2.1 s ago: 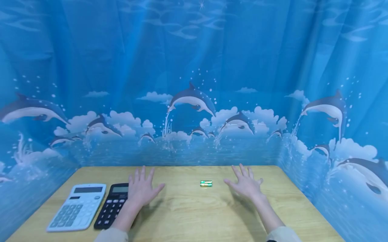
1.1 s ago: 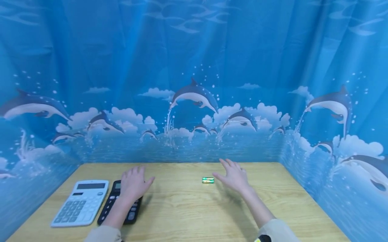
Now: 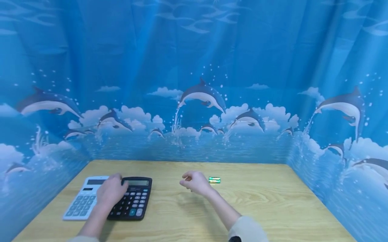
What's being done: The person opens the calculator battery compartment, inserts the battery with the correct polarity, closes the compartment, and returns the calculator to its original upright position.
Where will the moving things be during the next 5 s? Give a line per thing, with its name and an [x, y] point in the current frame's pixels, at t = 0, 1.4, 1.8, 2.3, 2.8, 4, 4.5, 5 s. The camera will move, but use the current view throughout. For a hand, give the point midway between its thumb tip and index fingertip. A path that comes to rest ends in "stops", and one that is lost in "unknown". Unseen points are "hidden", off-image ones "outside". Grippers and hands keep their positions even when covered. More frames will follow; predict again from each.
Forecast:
black calculator: [130, 198] [132, 198] [133, 197] [136, 199] [135, 198] [144, 193] [149, 188] [155, 186]
left hand: [121, 181] [121, 193] [122, 194] [124, 191] [123, 187] [127, 180] [129, 176] [135, 175]
right hand: [180, 181] [147, 197] [145, 202] [149, 201] [147, 204] [156, 194] [160, 187] [166, 180]

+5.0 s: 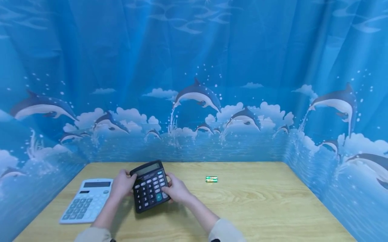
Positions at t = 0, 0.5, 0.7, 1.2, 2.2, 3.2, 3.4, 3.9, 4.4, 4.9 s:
black calculator: [150, 186] [158, 183] [161, 182] [169, 183] [188, 189] [197, 186] [198, 187] [201, 188] [202, 183] [198, 180]
left hand: [131, 176] [137, 174] [140, 173] [151, 175] [168, 185] [178, 187] [179, 187] [182, 188] [183, 185] [181, 177]
right hand: [162, 181] [170, 177] [173, 178] [184, 187] [202, 185] [214, 181] [215, 180] [215, 183] [214, 181] [210, 185]

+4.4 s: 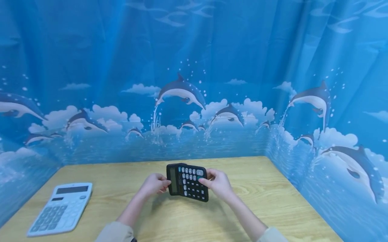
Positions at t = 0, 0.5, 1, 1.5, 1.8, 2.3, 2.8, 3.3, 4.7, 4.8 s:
black calculator: [187, 182] [184, 179] [185, 184] [184, 189] [184, 191] [185, 192] [183, 194] [182, 196] [182, 201] [182, 202]
left hand: [168, 185] [166, 177] [168, 178] [168, 180] [167, 182] [171, 181] [169, 181] [170, 187] [169, 192] [169, 192]
right hand: [200, 179] [195, 184] [192, 193] [186, 197] [184, 200] [182, 202] [180, 206] [177, 208] [179, 215] [179, 214]

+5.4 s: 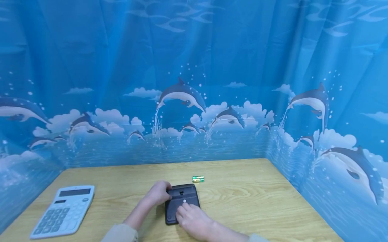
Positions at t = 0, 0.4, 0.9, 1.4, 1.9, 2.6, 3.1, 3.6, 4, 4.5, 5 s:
right hand: [179, 218] [179, 218] [176, 218] [175, 220] [176, 215] [184, 190] [180, 192] stops

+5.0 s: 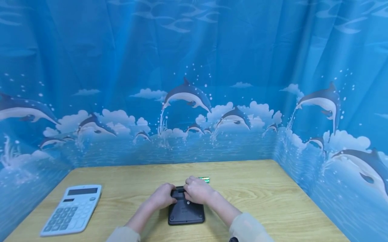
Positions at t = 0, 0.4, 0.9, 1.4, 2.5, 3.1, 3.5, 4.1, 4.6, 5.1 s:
black battery cover: [182, 190] [183, 188] [182, 187] [183, 186] [187, 184] [199, 181] [209, 181] [221, 186] [224, 188] [226, 189]
right hand: [185, 193] [186, 191] [185, 191] [184, 189] [188, 184] [200, 181] [210, 181] [221, 185] [225, 189] [228, 190]

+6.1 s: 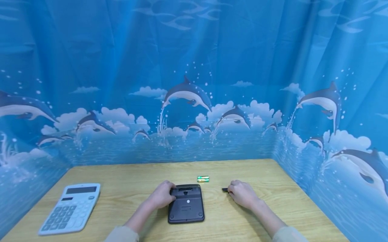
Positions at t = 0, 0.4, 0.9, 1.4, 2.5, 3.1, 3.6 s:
right hand: [229, 193] [228, 194] [221, 187] [214, 182] [203, 181] stops

